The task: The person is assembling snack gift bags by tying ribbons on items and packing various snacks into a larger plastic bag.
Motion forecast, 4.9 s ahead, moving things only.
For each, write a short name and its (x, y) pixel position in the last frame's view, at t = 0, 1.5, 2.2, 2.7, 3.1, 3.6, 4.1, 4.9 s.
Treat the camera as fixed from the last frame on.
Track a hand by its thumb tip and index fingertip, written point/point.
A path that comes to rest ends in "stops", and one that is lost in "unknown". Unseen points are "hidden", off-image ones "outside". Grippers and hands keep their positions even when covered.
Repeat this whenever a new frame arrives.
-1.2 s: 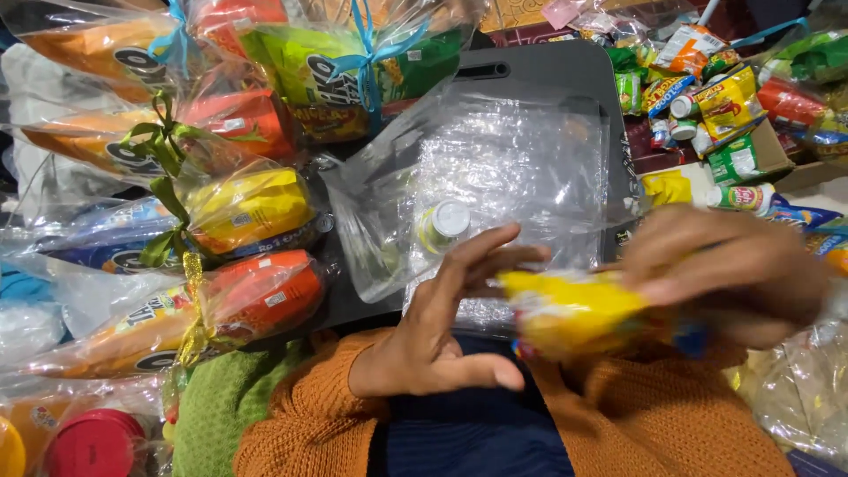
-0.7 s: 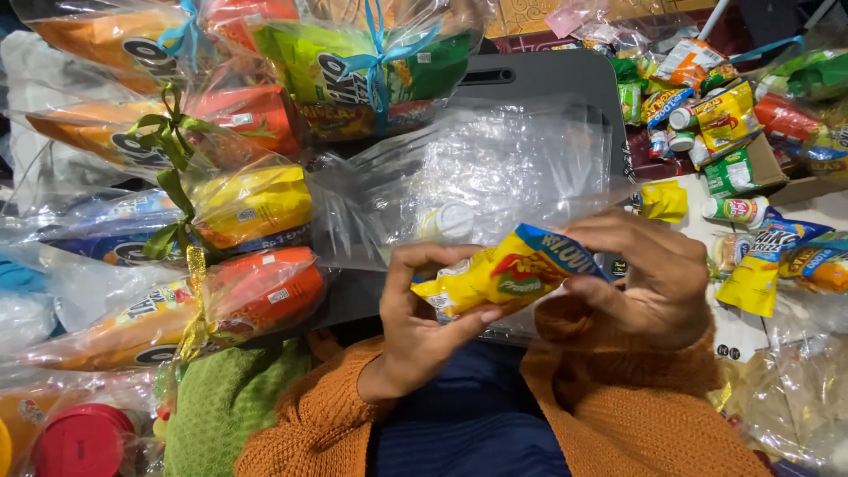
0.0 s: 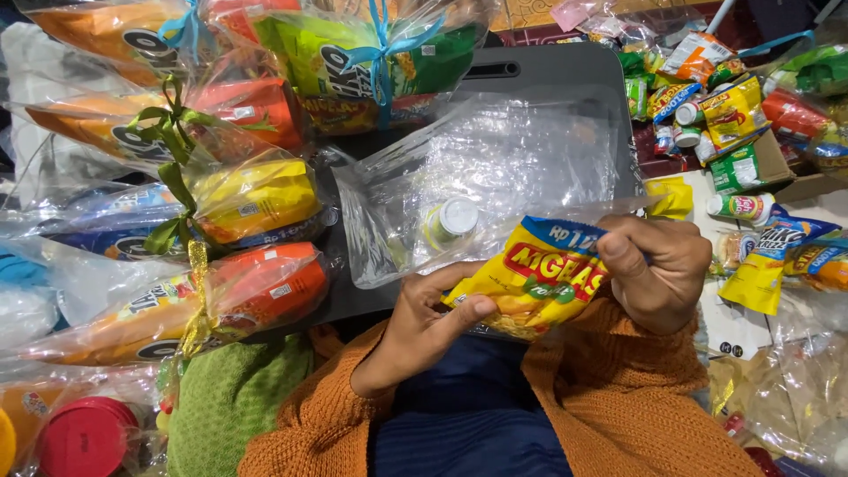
yellow Migelas noodle packet: (541, 281) (538, 307) (539, 298) (550, 310) (730, 124) (479, 195) (405, 222) (410, 217)
open clear plastic bag: (464, 192) (464, 192) (464, 192) (464, 192) (458, 197) (475, 238) (470, 243) (480, 246)
left hand: (493, 301)/(504, 271) (490, 371)/(523, 272) (501, 339)/(498, 271) (494, 341)/(494, 292) (376, 276)/(364, 268) (440, 308)/(450, 295) (452, 285)/(455, 281) (481, 319)/(471, 292)
right hand: (609, 232)/(600, 256) (557, 298)/(577, 270) (559, 314)/(560, 267) (569, 332)/(551, 283) (776, 143)/(682, 179) (542, 162)/(505, 175) (432, 182)/(431, 201) (424, 206)/(417, 212)

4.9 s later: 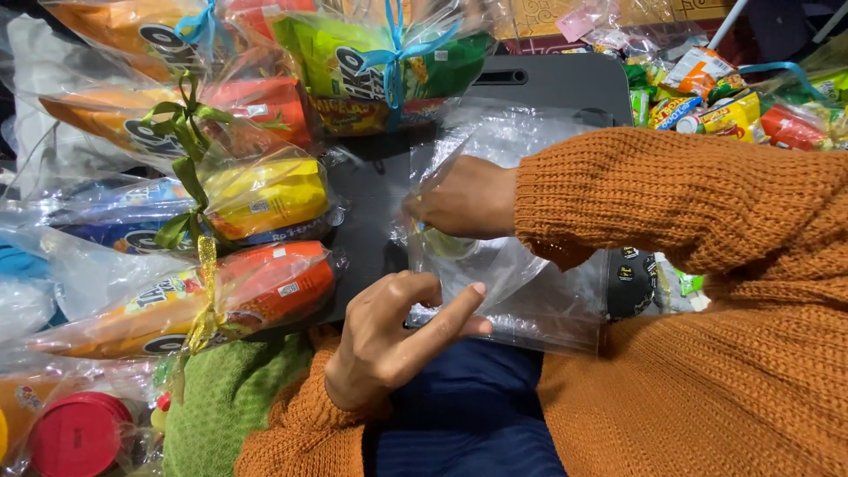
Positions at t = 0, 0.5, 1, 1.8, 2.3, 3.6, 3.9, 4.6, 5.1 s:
yellow Migelas noodle packet: (414, 216) (416, 214) (422, 209) (430, 201) stops
open clear plastic bag: (484, 245) (480, 248) (479, 249) (480, 239) (481, 215) (432, 229) (426, 237) (432, 238) (436, 222)
small bright green snack packet: (640, 106) (640, 106) (640, 106) (640, 106) (640, 106) (640, 106) (640, 106) (641, 144) (724, 88)
left hand: (487, 315)/(479, 287) (374, 196)/(346, 135) (416, 188)/(431, 176) (354, 213)/(367, 205) (374, 325)/(355, 325) (438, 246)/(422, 264) (435, 249)/(423, 259) (449, 246)/(438, 251) (390, 283)/(381, 269)
right hand: (429, 205)/(421, 211) (447, 206)/(427, 212) (408, 215)/(432, 229) (516, 215)/(463, 184) (769, 97)/(760, 93) (650, 121)/(654, 108) (641, 119)/(657, 89) (630, 146)/(641, 152) (738, 104)/(746, 94)

